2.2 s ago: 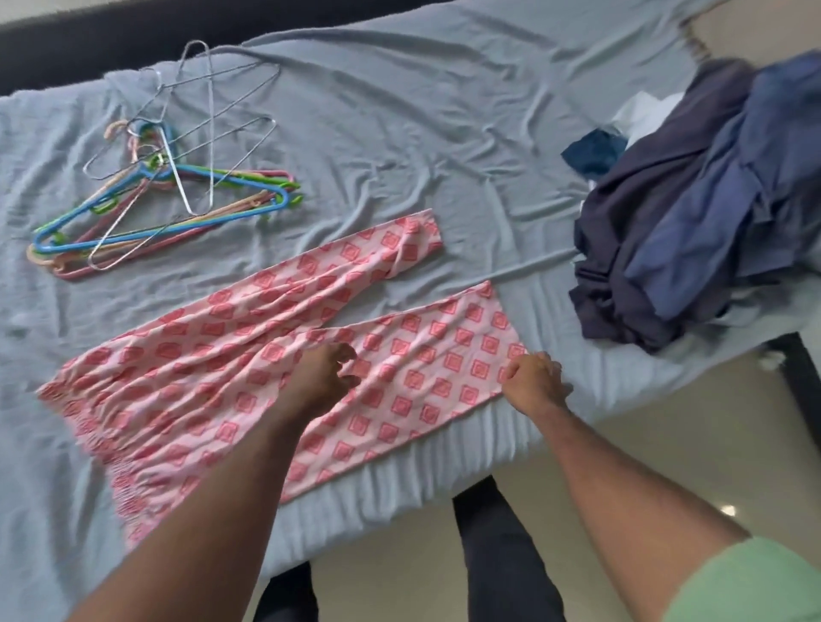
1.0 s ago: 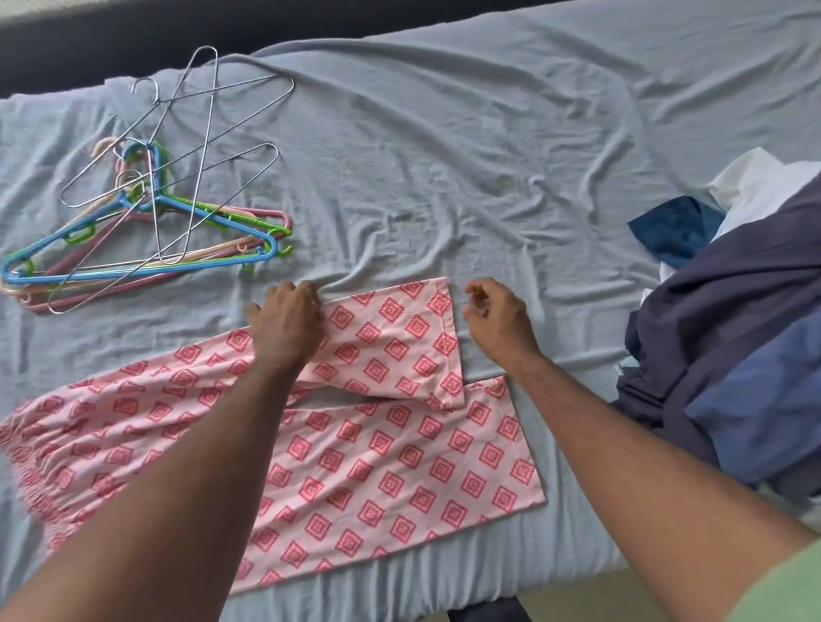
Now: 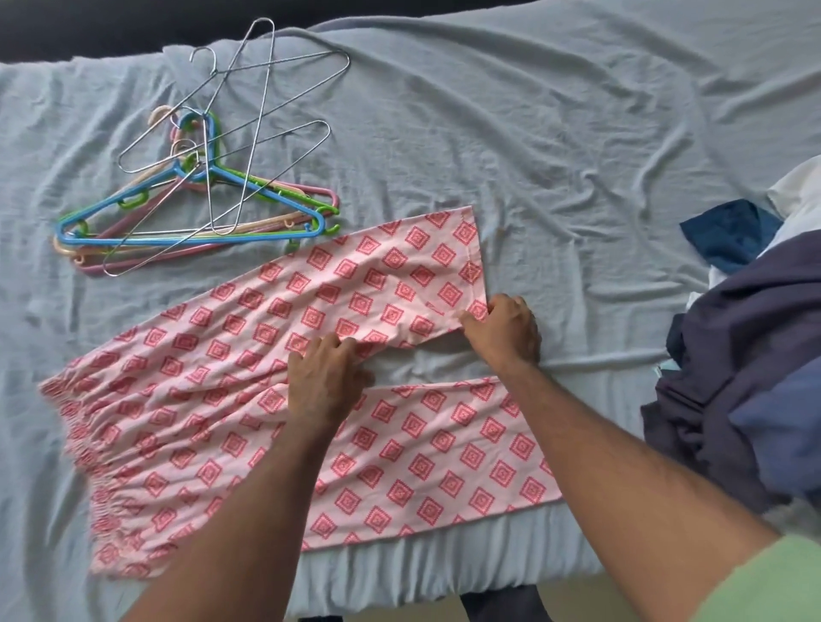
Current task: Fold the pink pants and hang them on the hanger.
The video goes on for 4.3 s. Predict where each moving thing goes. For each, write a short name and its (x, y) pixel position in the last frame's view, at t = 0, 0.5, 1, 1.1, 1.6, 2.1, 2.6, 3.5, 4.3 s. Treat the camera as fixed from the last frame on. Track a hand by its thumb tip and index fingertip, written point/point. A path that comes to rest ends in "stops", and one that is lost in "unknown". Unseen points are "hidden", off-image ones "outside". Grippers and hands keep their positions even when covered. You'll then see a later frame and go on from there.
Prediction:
pink patterned pants: (282, 385) (312, 390) (306, 393) (304, 395) (301, 395) (320, 455) (316, 486) (333, 490) (282, 492)
left hand: (374, 373)/(360, 348) (339, 389)/(343, 392) (268, 276)/(261, 266) (256, 273)/(255, 265) (244, 282)/(242, 280) (297, 448)/(297, 446) (308, 539)/(307, 545) (226, 520)/(227, 503) (115, 546)/(94, 552)
right hand: (464, 312)/(485, 312) (496, 303)/(506, 300) (472, 221)/(466, 200) (470, 215)/(464, 192) (484, 224)/(474, 215) (567, 423)/(561, 403) (587, 516)/(580, 511) (400, 480)/(381, 466) (110, 461)/(120, 456)

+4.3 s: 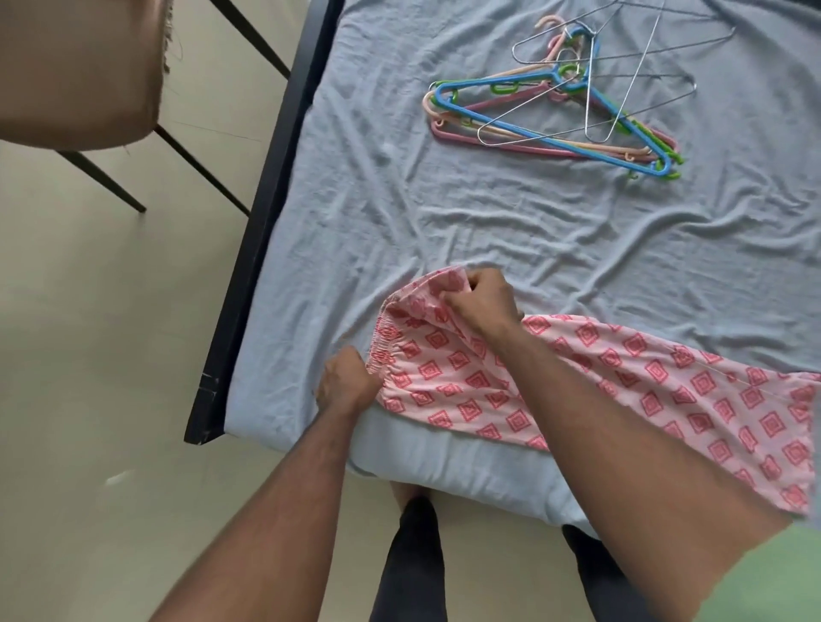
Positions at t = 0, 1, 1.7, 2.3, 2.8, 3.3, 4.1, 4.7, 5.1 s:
pink patterned pants: (590, 378) (581, 388) (581, 393) (616, 404) (646, 404) (679, 413) (662, 421) stops
left hand: (386, 374)/(363, 372) (377, 368)/(355, 376) (370, 389)/(351, 385) (447, 398)/(455, 364) (625, 415)/(617, 377) (679, 429)/(694, 364) (682, 308)/(677, 310) (581, 168)/(578, 172) (574, 175)/(576, 180)
right hand: (436, 295)/(443, 296) (471, 443)/(468, 421) (429, 432)/(434, 426) (460, 359)/(462, 371) (651, 389)/(648, 384) (813, 437)/(817, 422) (728, 337)/(726, 317) (636, 135)/(621, 130) (613, 110)/(617, 107)

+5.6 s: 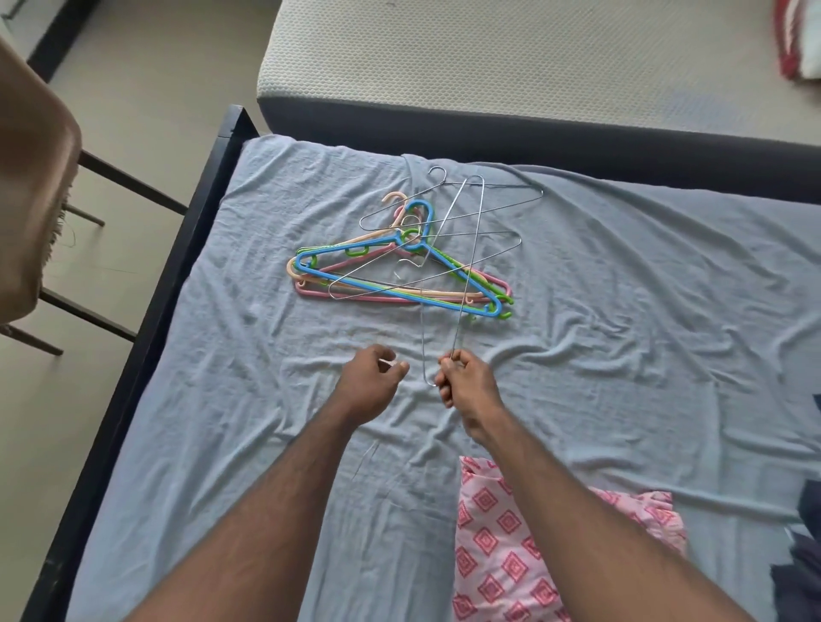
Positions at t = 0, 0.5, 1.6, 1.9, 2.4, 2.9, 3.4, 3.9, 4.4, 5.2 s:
pink patterned pants: (532, 558) (532, 558) (570, 549) (564, 548) (459, 545) (437, 531) (421, 559) (253, 558) hidden hidden
silver wire hanger: (452, 276) (419, 365) (399, 534) (411, 552) (399, 564) (397, 564) (397, 562) (239, 518) hidden hidden
left hand: (405, 361)/(395, 358) (396, 363)/(389, 357) (377, 530)/(381, 541) (388, 535)/(390, 548) (378, 544)/(382, 554) (372, 546)/(375, 557) (384, 546)/(385, 563) outside/(128, 620) unknown
right hand: (446, 362)/(439, 366) (445, 463)/(436, 468) (450, 535)/(492, 527) (465, 534)/(470, 522) (362, 541)/(358, 527) (347, 532)/(343, 504) (415, 579)/(392, 553) (311, 603)/(287, 563) unknown

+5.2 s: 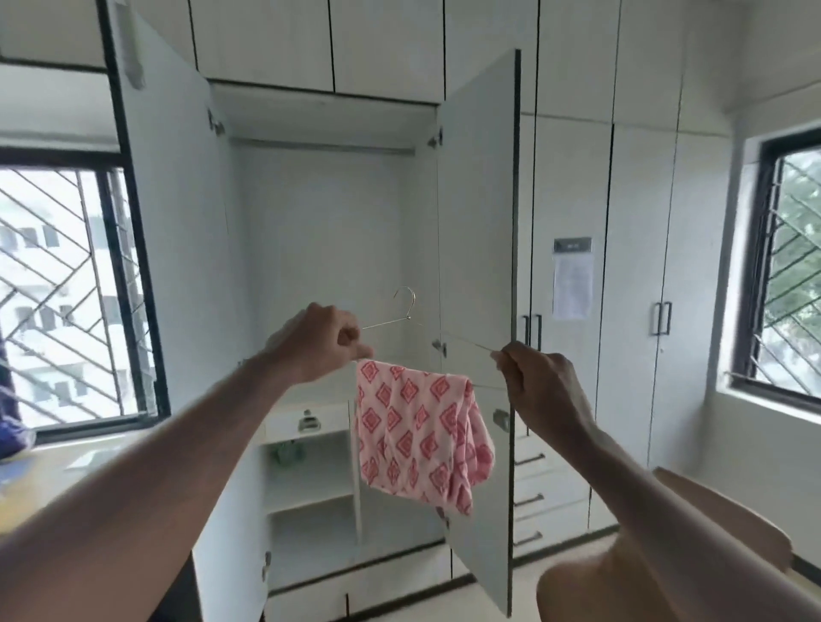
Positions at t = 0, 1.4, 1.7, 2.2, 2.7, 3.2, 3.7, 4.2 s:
pink patterned pants: (421, 433) (389, 242) (393, 228) (400, 202) (397, 200) (395, 201) stops
silver wire hanger: (413, 346) (385, 207) (388, 198) (399, 176) (399, 175) (395, 176) stops
left hand: (376, 355)/(356, 348) (377, 221)/(367, 228) (380, 216)/(372, 221) (389, 197)/(384, 202) (384, 197)/(378, 201) (380, 201)/(374, 204) (382, 205)/(376, 210) (407, 226)/(404, 231)
right hand: (496, 351)/(500, 365) (413, 199)/(420, 209) (412, 188)/(419, 196) (417, 163)/(421, 164) (416, 163)/(417, 162) (413, 162)/(418, 159) (410, 179)/(418, 178) (418, 217)/(422, 219)

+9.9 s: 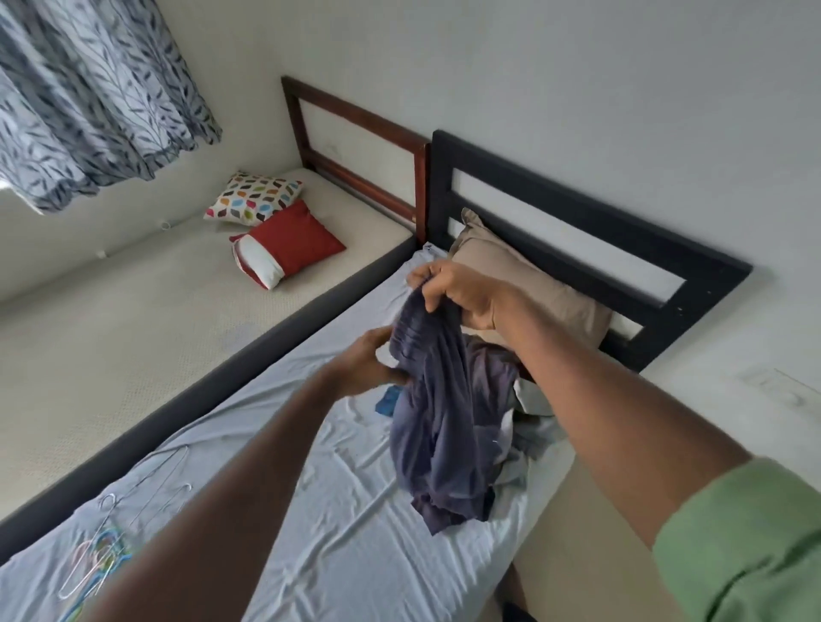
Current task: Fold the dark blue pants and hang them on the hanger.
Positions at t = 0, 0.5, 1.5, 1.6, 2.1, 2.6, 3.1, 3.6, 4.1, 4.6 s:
dark blue pants: (439, 404) (382, 421) (341, 409) (345, 405) (462, 289) (448, 253) (359, 462) (315, 547) (277, 589) (275, 584)
left hand: (410, 380)/(415, 343) (290, 358)/(305, 338) (183, 286)/(215, 268) (220, 271)/(232, 268) (355, 170)/(364, 170) (322, 240)/(322, 223) (233, 462)/(229, 460) (159, 604)/(168, 582) outside outside
right hand: (434, 312)/(439, 284) (498, 265)/(526, 241) (518, 288)/(508, 276) (510, 285)/(502, 273) (576, 209)/(578, 188) (537, 276)/(537, 254) (357, 572)/(351, 564) outside outside (313, 595)/(306, 594)

